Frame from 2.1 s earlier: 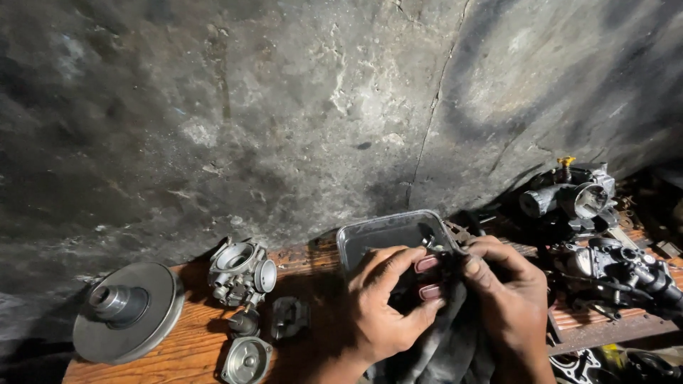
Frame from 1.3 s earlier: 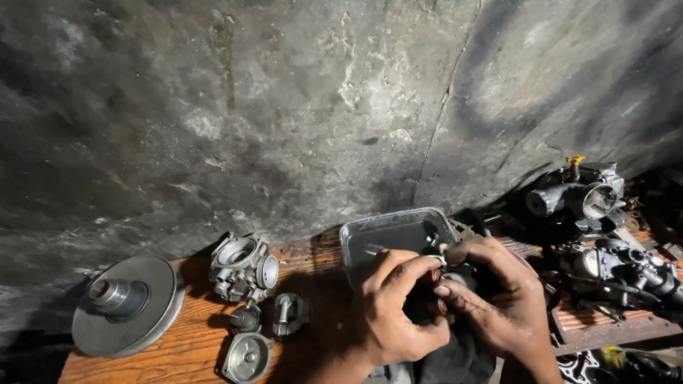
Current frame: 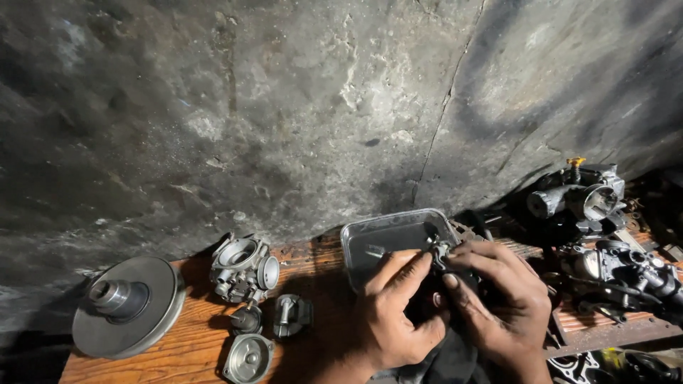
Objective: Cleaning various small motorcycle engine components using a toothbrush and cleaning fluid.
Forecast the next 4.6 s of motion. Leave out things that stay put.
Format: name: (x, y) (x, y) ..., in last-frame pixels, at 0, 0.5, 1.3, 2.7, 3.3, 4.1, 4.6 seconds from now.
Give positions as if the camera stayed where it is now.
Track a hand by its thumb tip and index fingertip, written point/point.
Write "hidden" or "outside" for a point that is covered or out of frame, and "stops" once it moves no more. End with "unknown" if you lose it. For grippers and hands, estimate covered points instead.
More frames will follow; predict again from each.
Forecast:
reddish-brown carburetor float: (438, 294) (443, 284) (428, 273) (370, 254) (422, 263) (408, 260) (424, 260)
grey cleaning rag: (454, 347) (462, 341) (447, 342) (418, 328) (424, 345) (434, 333) (443, 341)
left hand: (441, 308)/(437, 250) (450, 302)/(437, 253) (435, 292)/(413, 247) (368, 276)/(378, 228) (430, 298)/(425, 244) (432, 285)/(407, 234) (444, 292)/(423, 250)
right hand: (449, 275)/(451, 261) (477, 278)/(467, 268) (446, 285)/(435, 270) (429, 266)/(424, 253) (446, 302)/(449, 282) (467, 272)/(467, 261) (460, 269)/(469, 258)

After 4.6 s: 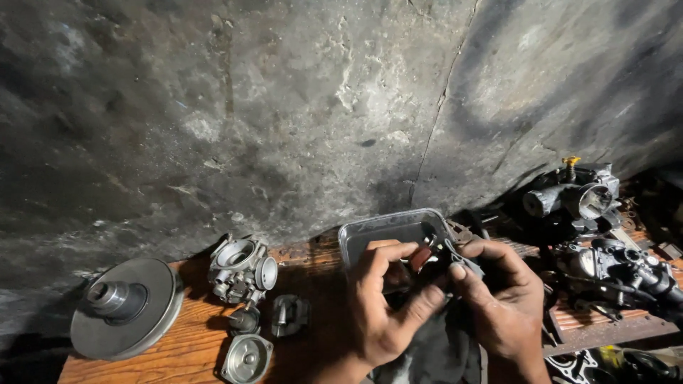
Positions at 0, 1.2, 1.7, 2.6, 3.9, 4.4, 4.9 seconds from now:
reddish-brown carburetor float: (420, 259) (406, 260) (414, 266) (419, 265) (410, 262) (417, 274) (405, 261)
grey cleaning rag: (440, 339) (420, 339) (423, 339) (423, 334) (425, 331) (423, 337) (423, 340)
left hand: (440, 291)/(419, 249) (393, 259)/(392, 256) (416, 269)/(414, 263) (409, 264)/(406, 256) (406, 262)/(404, 241) (407, 268)/(411, 248) (391, 259)/(390, 237)
right hand: (457, 268)/(465, 257) (426, 290)/(423, 281) (434, 282)/(434, 263) (448, 274)/(452, 259) (454, 261)/(448, 253) (436, 268)/(430, 258) (440, 297)/(436, 294)

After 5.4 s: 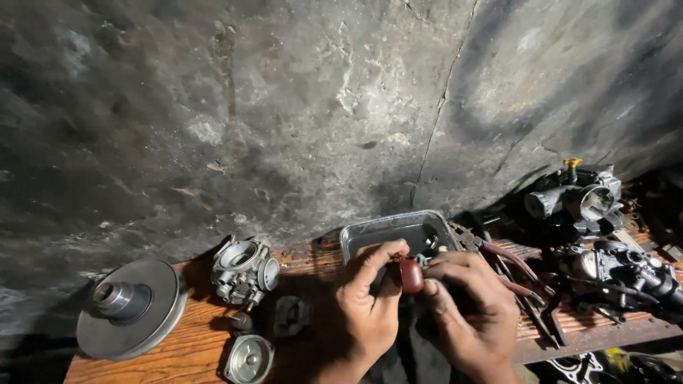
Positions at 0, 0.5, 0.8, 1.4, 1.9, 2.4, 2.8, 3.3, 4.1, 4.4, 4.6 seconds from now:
reddish-brown carburetor float: (410, 274) (396, 268) (408, 267) (308, 304) (266, 344) (250, 356) stops
grey cleaning rag: (423, 341) (428, 344) (421, 349) outside (406, 370) (396, 369) outside outside (378, 362) (376, 366) (369, 376)
left hand: (403, 266)/(403, 245) (391, 264)/(390, 242) (393, 264)/(392, 242) (281, 308)/(290, 296) (245, 355)/(246, 338) (227, 359)/(223, 334) (294, 363)/(296, 336) (361, 302)/(362, 274) (381, 265)/(380, 247) (372, 281)/(373, 261) (368, 280)/(368, 259)
right hand: (428, 283)/(427, 274) (438, 302)/(437, 294) (446, 298)/(444, 295) (370, 328)/(355, 318) (325, 347)/(308, 340) (328, 361)/(294, 340) (341, 338)/(326, 322) (385, 362)/(383, 368) (388, 378)/(385, 319) (374, 360)/(375, 335) (359, 366)/(360, 341)

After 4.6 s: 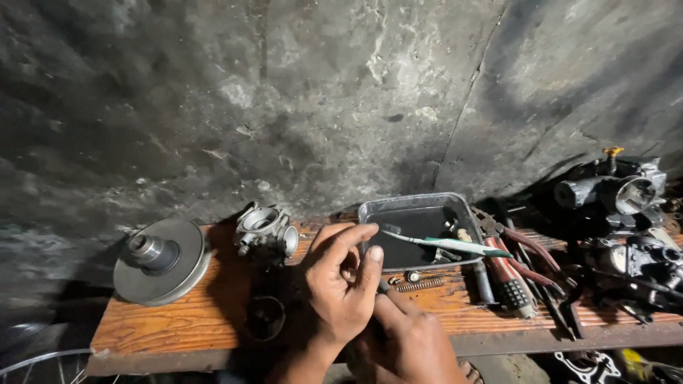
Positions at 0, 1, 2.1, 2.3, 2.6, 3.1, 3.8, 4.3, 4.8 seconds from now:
grey cleaning rag: (368, 341) (375, 312) stops
green and white toothbrush: (450, 244) (450, 244) (459, 221) (468, 220) (482, 223) (454, 243) (479, 224) (447, 232) (467, 221)
small metal carburetor cover: hidden hidden hidden hidden (398, 203) (411, 206) (411, 208) (411, 209) (409, 213)
left hand: (375, 250)/(377, 231) (423, 235)/(422, 219) (427, 243)/(413, 255) (414, 220)/(408, 227) (410, 198)/(405, 204) (406, 197)/(416, 193) (421, 222)/(418, 188) (419, 232)/(419, 201) (422, 228)/(416, 200)
right hand: (361, 335)/(364, 312) (424, 301)/(410, 279) (476, 237)/(482, 225) (491, 242)/(499, 224) (508, 244)/(504, 241) (479, 256)/(478, 247) (508, 257)/(516, 232) (478, 246)/(473, 228) (494, 239)/(492, 219)

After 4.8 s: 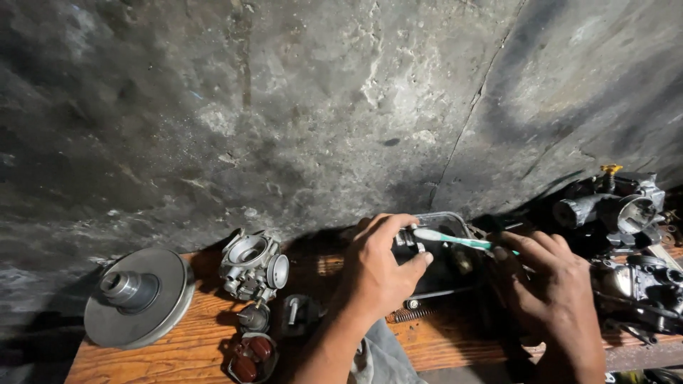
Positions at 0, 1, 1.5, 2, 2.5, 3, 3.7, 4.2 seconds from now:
green and white toothbrush: (470, 242) (478, 248) (478, 249) (457, 254) (489, 245) (471, 252) (463, 251) (481, 251)
small metal carburetor cover: (411, 239) (414, 241) (423, 248) (420, 240) (412, 233) (413, 236) (427, 242) (420, 244)
left hand: (425, 255)/(418, 224) (426, 260)/(419, 228) (431, 267)/(432, 231) (432, 259)/(428, 226) (423, 247)/(415, 218) (407, 246)/(414, 222) (445, 260)/(430, 230) (433, 256)/(425, 226)
right hand: (499, 262)/(496, 240) (499, 251)/(503, 242) (497, 255)/(501, 241) (477, 259)/(482, 242) (513, 249)/(515, 242) (495, 256)/(497, 247) (487, 258)/(491, 241) (508, 256)/(515, 240)

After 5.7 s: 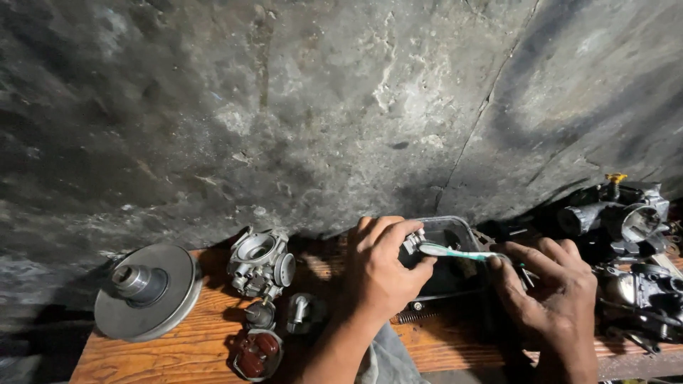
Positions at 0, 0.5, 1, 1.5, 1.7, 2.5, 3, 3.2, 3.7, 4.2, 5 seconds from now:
green and white toothbrush: (472, 255) (473, 258) (491, 250) (497, 244) (481, 250) (480, 251) (504, 245) (497, 247) (503, 240) (465, 264) (489, 244)
small metal carburetor cover: (414, 241) (422, 241) (428, 237) (432, 237) (433, 240) (435, 242) (428, 239) (434, 242) (422, 223) (423, 228) (425, 230)
left hand: (427, 255)/(420, 228) (433, 256)/(427, 227) (434, 257)/(422, 226) (436, 257)/(427, 219) (437, 259)/(429, 226) (434, 261)/(433, 229) (426, 257)/(420, 222) (436, 263)/(431, 228) (420, 247)/(412, 211) (428, 251)/(408, 220) (433, 252)/(426, 218)
right hand: (496, 259)/(502, 246) (499, 261)/(506, 246) (515, 255)/(522, 246) (519, 249)/(522, 242) (505, 256)/(510, 245) (502, 257)/(503, 245) (524, 250)/(524, 246) (518, 255)/(513, 243) (523, 250)/(522, 245) (462, 275)/(476, 263) (508, 249)/(510, 247)

